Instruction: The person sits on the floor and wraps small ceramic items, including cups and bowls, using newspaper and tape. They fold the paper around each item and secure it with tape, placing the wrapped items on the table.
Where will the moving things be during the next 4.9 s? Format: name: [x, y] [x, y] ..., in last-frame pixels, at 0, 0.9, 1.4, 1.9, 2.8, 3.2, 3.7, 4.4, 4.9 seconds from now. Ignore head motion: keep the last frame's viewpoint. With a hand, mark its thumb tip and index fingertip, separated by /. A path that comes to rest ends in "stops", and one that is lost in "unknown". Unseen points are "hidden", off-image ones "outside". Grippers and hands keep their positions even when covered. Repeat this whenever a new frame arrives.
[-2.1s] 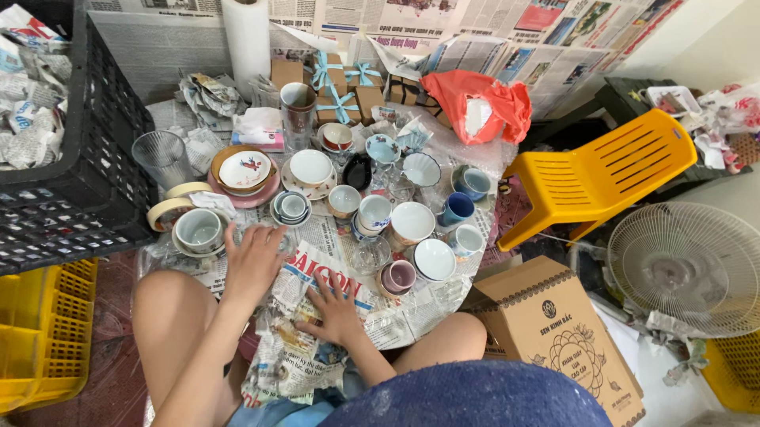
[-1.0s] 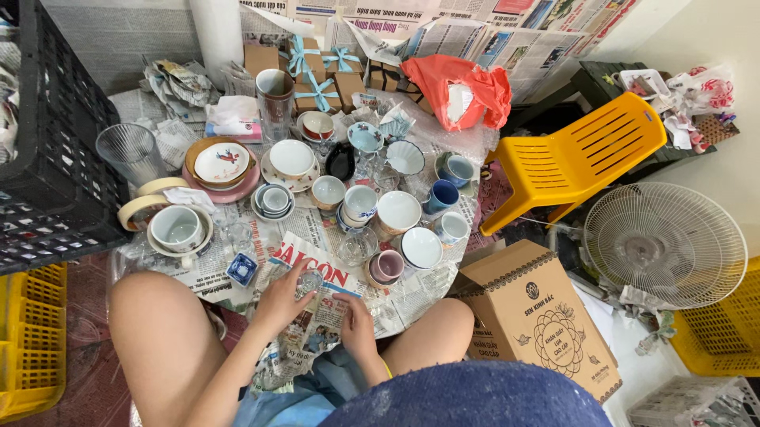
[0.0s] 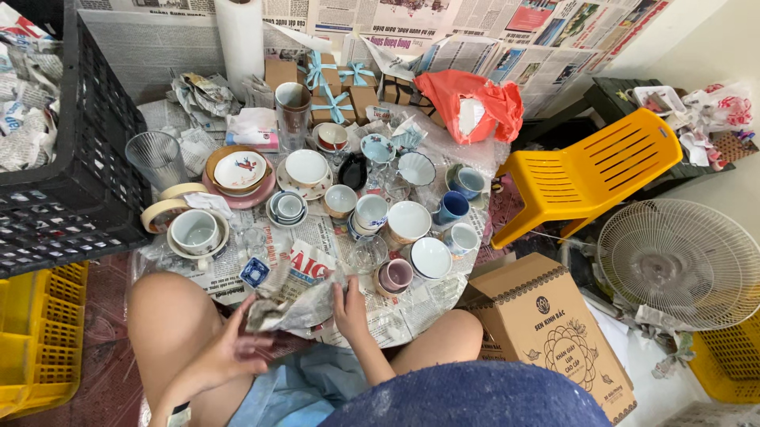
newspaper sheet with red SAIGON headline: [297, 294] [311, 277] [313, 280] [311, 283] [310, 282] [301, 288] [297, 270] [313, 281] [307, 274]
left hand: [267, 344]/[250, 291] [330, 298]/[317, 275] [318, 308]/[312, 275] [304, 312]/[296, 279] [283, 284]/[308, 289] [253, 275]/[278, 270] [309, 308]/[307, 284] [318, 297]/[308, 286] [317, 295]/[313, 302]
right hand: [334, 284]/[341, 279] [335, 276]/[344, 272] [313, 295]/[318, 275] [309, 303]/[316, 280] [316, 318]/[328, 294] [341, 311]/[342, 292] [335, 310]/[337, 287] [336, 324]/[355, 295] [336, 313]/[335, 287]

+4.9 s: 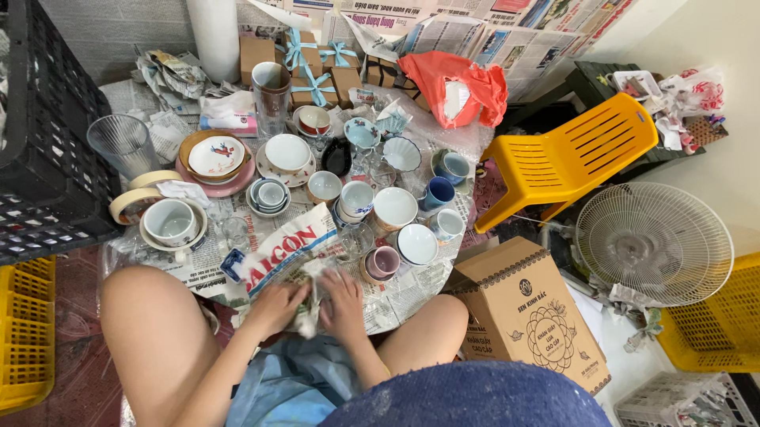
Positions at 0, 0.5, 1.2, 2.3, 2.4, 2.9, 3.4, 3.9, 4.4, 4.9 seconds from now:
newspaper sheet with red SAIGON headline: [294, 266] [289, 270] [302, 268] [305, 274] [305, 275] [300, 279] [304, 286] [311, 295] [317, 289] [316, 289]
left hand: [306, 288]/[301, 294] [302, 335]/[299, 313] [308, 300]/[312, 277] [302, 312]/[303, 291] [305, 309]/[305, 292] [293, 309]/[282, 291] [290, 309]/[287, 288] [303, 312]/[301, 295] stops
right hand: [325, 305]/[323, 279] [318, 302]/[313, 277] [330, 290]/[330, 279] [322, 294]/[322, 289] [324, 297]/[324, 286] [318, 308]/[318, 290] [322, 305]/[319, 291] [320, 307]/[318, 292] [332, 292]/[339, 275] [316, 311]/[327, 287]

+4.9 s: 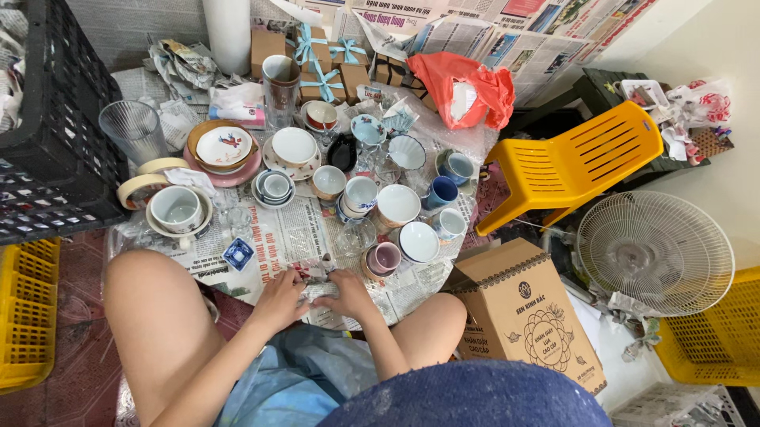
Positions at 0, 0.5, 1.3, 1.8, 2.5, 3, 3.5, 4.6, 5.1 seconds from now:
newspaper sheet with red SAIGON headline: [317, 283] [318, 278] [320, 287] [318, 289] [320, 289] [328, 286] [312, 268] [297, 290] [302, 293]
left hand: [307, 305]/[302, 291] [306, 278]/[306, 272] [310, 302]/[310, 288] [312, 298]/[303, 282] [323, 295]/[318, 283] [322, 301]/[322, 272] [324, 281]/[318, 263] [296, 280]/[283, 278] [290, 282]/[271, 273]
right hand: [316, 306]/[327, 282] [315, 304]/[326, 282] [332, 274]/[334, 267] [330, 309]/[326, 301] [326, 303]/[331, 286] [331, 299]/[337, 270] [331, 272]/[332, 266] [317, 299]/[319, 284] [319, 287]/[318, 284]

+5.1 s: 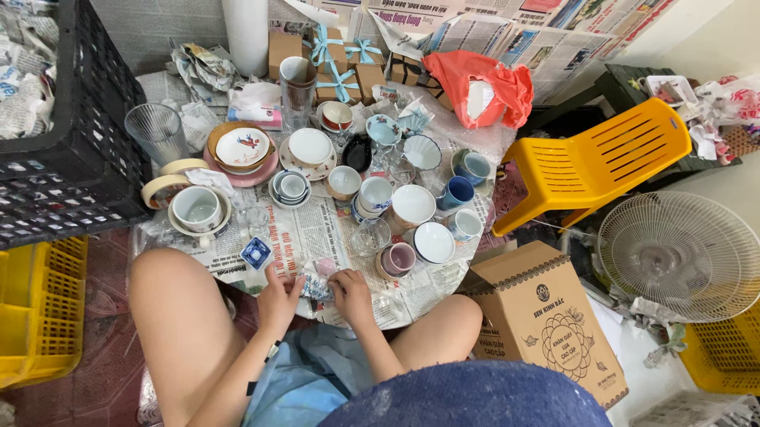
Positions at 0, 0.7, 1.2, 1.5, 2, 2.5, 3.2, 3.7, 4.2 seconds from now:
newspaper sheet with red SAIGON headline: [315, 288] [315, 292] [313, 292] [323, 293] [318, 273] [313, 275] [307, 276] [324, 285] [312, 272]
roll of masking tape: [165, 189] [165, 189] [165, 189] [165, 189] [165, 189] [168, 191] [210, 182] [330, 290] [325, 290]
left hand: [303, 278]/[285, 269] [309, 284]/[304, 279] [307, 281]/[300, 276] [324, 302]/[315, 279] [317, 290]/[308, 271] [310, 282]/[301, 262] [314, 285]/[307, 261] [306, 280]/[306, 264] [311, 280]/[317, 266]
right hand: [332, 283]/[330, 280] [317, 302]/[327, 283] [324, 291]/[332, 290] [333, 287]/[338, 274] [328, 264]/[329, 254] [169, 207]/[178, 194] [227, 189]/[228, 182] [349, 270]/[346, 270] [335, 293]/[336, 278]

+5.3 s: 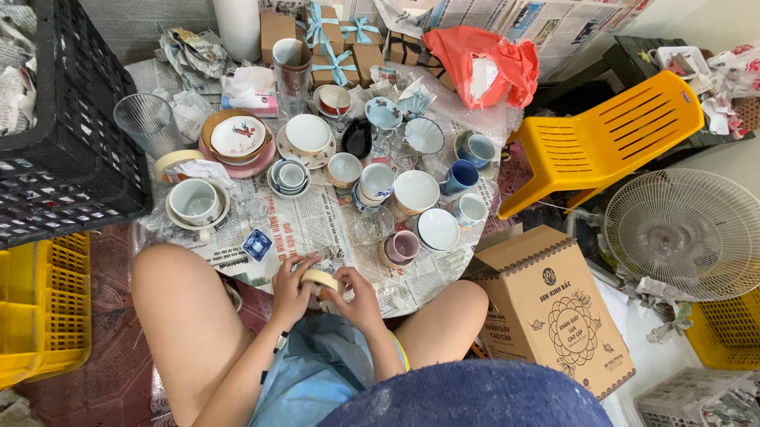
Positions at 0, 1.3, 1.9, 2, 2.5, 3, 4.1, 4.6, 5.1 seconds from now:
roll of masking tape: [321, 285] [333, 278] [330, 282] [329, 282] [333, 279] [328, 282] [332, 290] [348, 301] [355, 301]
left hand: [312, 280]/[318, 259] [325, 300]/[326, 293] [329, 295]/[325, 293] [328, 295]/[324, 294] [325, 292]/[321, 290] [324, 293]/[324, 283] [319, 280]/[324, 283] [318, 282]/[312, 268] [312, 285]/[299, 253]
right hand: [329, 292]/[338, 276] [321, 282]/[335, 276] [338, 280]/[342, 276] [336, 287]/[339, 277] [332, 291]/[334, 287] [327, 283]/[331, 280] [341, 284]/[354, 262] [362, 287]/[366, 258] [323, 289]/[332, 244]

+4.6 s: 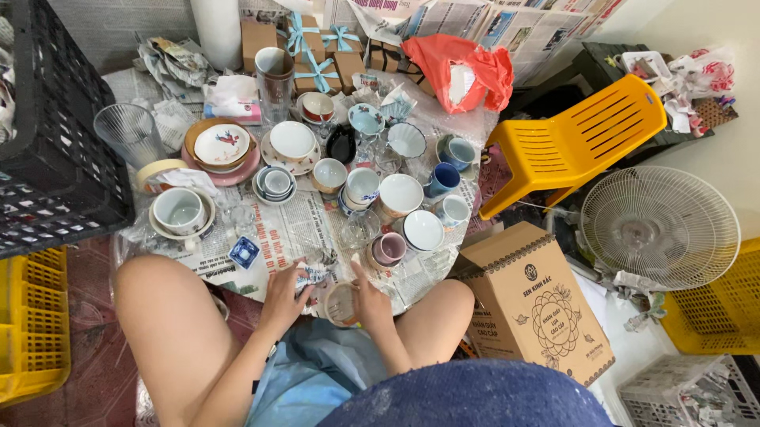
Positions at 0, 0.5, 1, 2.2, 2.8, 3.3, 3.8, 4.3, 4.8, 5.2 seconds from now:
roll of masking tape: [342, 304] [350, 302] [350, 302] [350, 302] [350, 302] [350, 302] [348, 300] [363, 301] [328, 287] [319, 287]
left hand: [310, 289]/[304, 274] [305, 292]/[291, 260] [304, 282]/[295, 270] [310, 297]/[302, 277] [309, 298]/[301, 279] [309, 298]/[300, 275] [313, 299]/[299, 273] [345, 322]/[345, 308] [337, 329]/[333, 319] [327, 326]/[330, 315]
right hand: [354, 292]/[358, 264] [315, 295]/[324, 250] [315, 276]/[328, 252] [317, 300]/[317, 272] [313, 285]/[321, 267] [314, 280]/[318, 272] [350, 292]/[351, 277] [368, 294]/[366, 282] [348, 304]/[347, 286] [346, 304]/[346, 291]

